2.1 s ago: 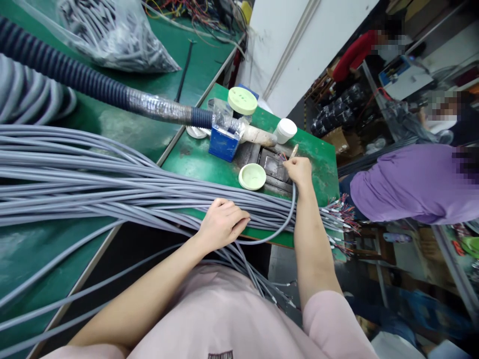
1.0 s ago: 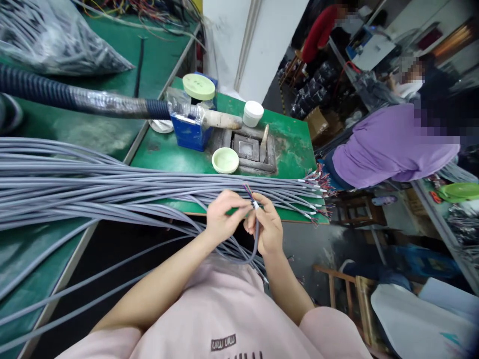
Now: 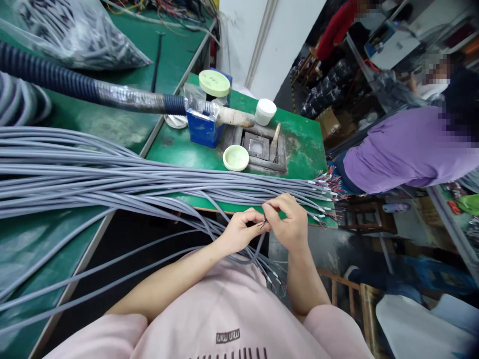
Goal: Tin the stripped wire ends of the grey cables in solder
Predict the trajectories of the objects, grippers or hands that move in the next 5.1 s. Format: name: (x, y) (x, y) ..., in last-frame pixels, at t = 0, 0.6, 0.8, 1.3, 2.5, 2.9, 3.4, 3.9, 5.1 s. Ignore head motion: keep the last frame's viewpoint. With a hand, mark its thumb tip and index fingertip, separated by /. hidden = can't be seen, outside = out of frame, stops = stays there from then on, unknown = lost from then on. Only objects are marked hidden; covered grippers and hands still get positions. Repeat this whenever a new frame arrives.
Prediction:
grey cable with stripped wire ends: (259, 247) (254, 252) (254, 255) (248, 252) (249, 241) (250, 239) (247, 238) (251, 235) (264, 191)
left hand: (270, 226)/(269, 228) (269, 229)/(268, 231) (272, 235)/(269, 238) (263, 227)/(266, 233) (260, 220)/(260, 225) (259, 217)/(254, 227) (250, 210)/(254, 212) (243, 197)/(248, 203) (201, 175)/(203, 175)
right hand: (266, 205)/(264, 214) (262, 212)/(259, 213) (260, 201)/(259, 211) (259, 199)/(253, 205) (269, 183)/(268, 189) (251, 199)/(255, 205) (264, 201)/(261, 206) (248, 217)/(238, 212) (234, 148)/(231, 149)

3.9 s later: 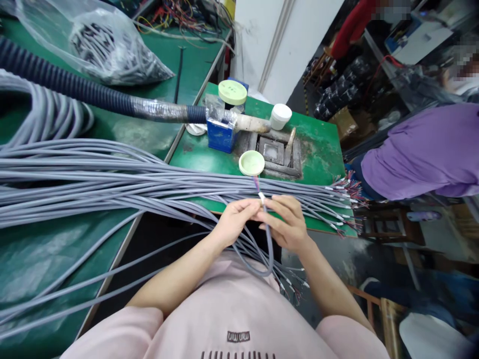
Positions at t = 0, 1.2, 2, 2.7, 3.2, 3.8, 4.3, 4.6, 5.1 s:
grey cable with stripped wire ends: (269, 242) (283, 197) (296, 172) (292, 168) (279, 242) (291, 265) (287, 264) (286, 265) (286, 255)
left hand: (262, 204)/(266, 210) (220, 180)/(222, 181) (220, 181)/(222, 181) (219, 181)/(221, 181) (259, 209)/(258, 199) (295, 231)/(294, 233) (289, 231)/(288, 229) (272, 214)/(267, 214) (279, 216)/(275, 217)
right hand: (265, 223)/(257, 219) (252, 155)/(249, 155) (290, 133)/(286, 134) (286, 132)/(283, 134) (272, 219)/(266, 205) (288, 244)/(280, 249) (284, 242)/(277, 248) (282, 240)/(277, 247) (273, 230)/(274, 222)

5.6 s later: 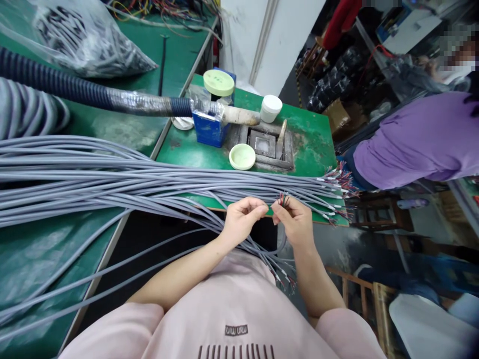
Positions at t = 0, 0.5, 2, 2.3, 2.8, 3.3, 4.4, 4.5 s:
grey cable with stripped wire ends: (284, 242) (280, 227) (285, 193) (284, 198) (301, 228) (304, 237) (290, 241) (290, 241)
left hand: (271, 206)/(265, 212) (264, 194)/(261, 198) (242, 188)/(243, 188) (243, 189)/(244, 189) (245, 192)/(245, 192) stops
right hand: (273, 205)/(273, 211) (267, 191)/(268, 197) (268, 139)/(271, 144) (285, 151)/(277, 151) (299, 184)/(293, 189) (304, 196)/(297, 179) (294, 213)/(301, 184) (294, 215)/(299, 186)

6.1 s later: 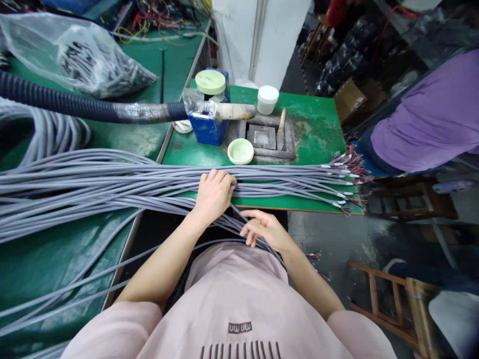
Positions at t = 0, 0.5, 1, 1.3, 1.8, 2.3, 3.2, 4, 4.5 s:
grey cable with stripped wire ends: (241, 216) (297, 232) (268, 223) (276, 243) (278, 243) (277, 242) (272, 244) (272, 244) (278, 233)
left hand: (233, 186)/(235, 185) (253, 208)/(257, 202) (268, 202)/(255, 208) (275, 204)/(267, 207) (267, 194)/(264, 196) (265, 192)/(262, 196) (262, 189)/(262, 190) (263, 190)/(258, 191) (272, 207)/(269, 211)
right hand: (246, 225)/(239, 215) (324, 208)/(310, 197) (265, 231)/(258, 236) (270, 218)/(261, 224) (273, 217)/(265, 225) (272, 217)/(264, 225) (266, 216)/(261, 224) (266, 215)/(261, 223) (270, 202)/(265, 209)

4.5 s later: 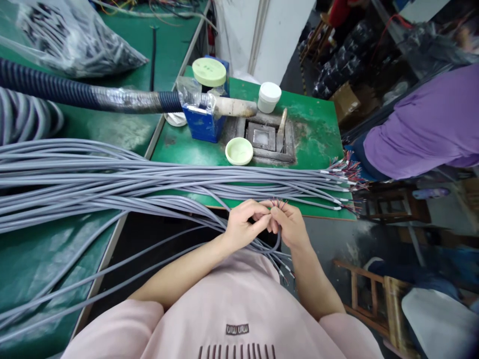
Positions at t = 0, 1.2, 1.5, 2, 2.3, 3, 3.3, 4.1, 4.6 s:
grey cable with stripped wire ends: (278, 242) (282, 194) (281, 190) (287, 176) (286, 172) (284, 173) (287, 173) (281, 188) (286, 174)
left hand: (272, 214)/(269, 218) (231, 189)/(235, 185) stops
right hand: (270, 209)/(263, 215) (243, 149)/(246, 156) (241, 152)/(245, 156) (263, 135)/(269, 139) (268, 134)/(270, 139) (267, 135)/(268, 138) (262, 131)/(270, 134) (242, 149)/(246, 152) (270, 133)/(273, 140)

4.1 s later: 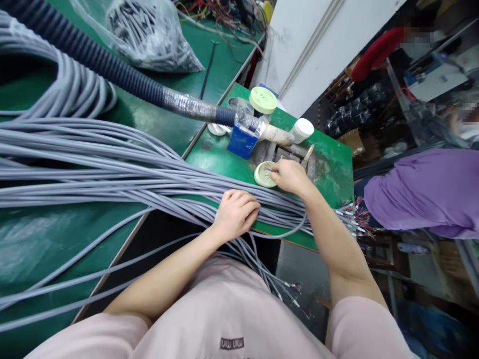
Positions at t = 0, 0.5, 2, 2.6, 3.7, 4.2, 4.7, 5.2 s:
grey cable with stripped wire ends: (302, 220) (303, 205) (306, 268) (296, 266) (286, 284) (277, 275) (269, 281) (274, 278)
left hand: (258, 209)/(260, 208) (258, 208)/(262, 207) (289, 218)/(288, 216) (302, 237)/(302, 244) (298, 262)/(291, 262) (278, 238)/(279, 245) (273, 247)/(275, 259) (274, 245)/(274, 255)
right hand: (274, 173)/(274, 176) (298, 163)/(298, 170) (296, 229)/(286, 212) (308, 240)/(302, 219) (296, 238)/(292, 235) (293, 227)/(291, 227) (287, 222)/(285, 224) (289, 224)/(290, 230)

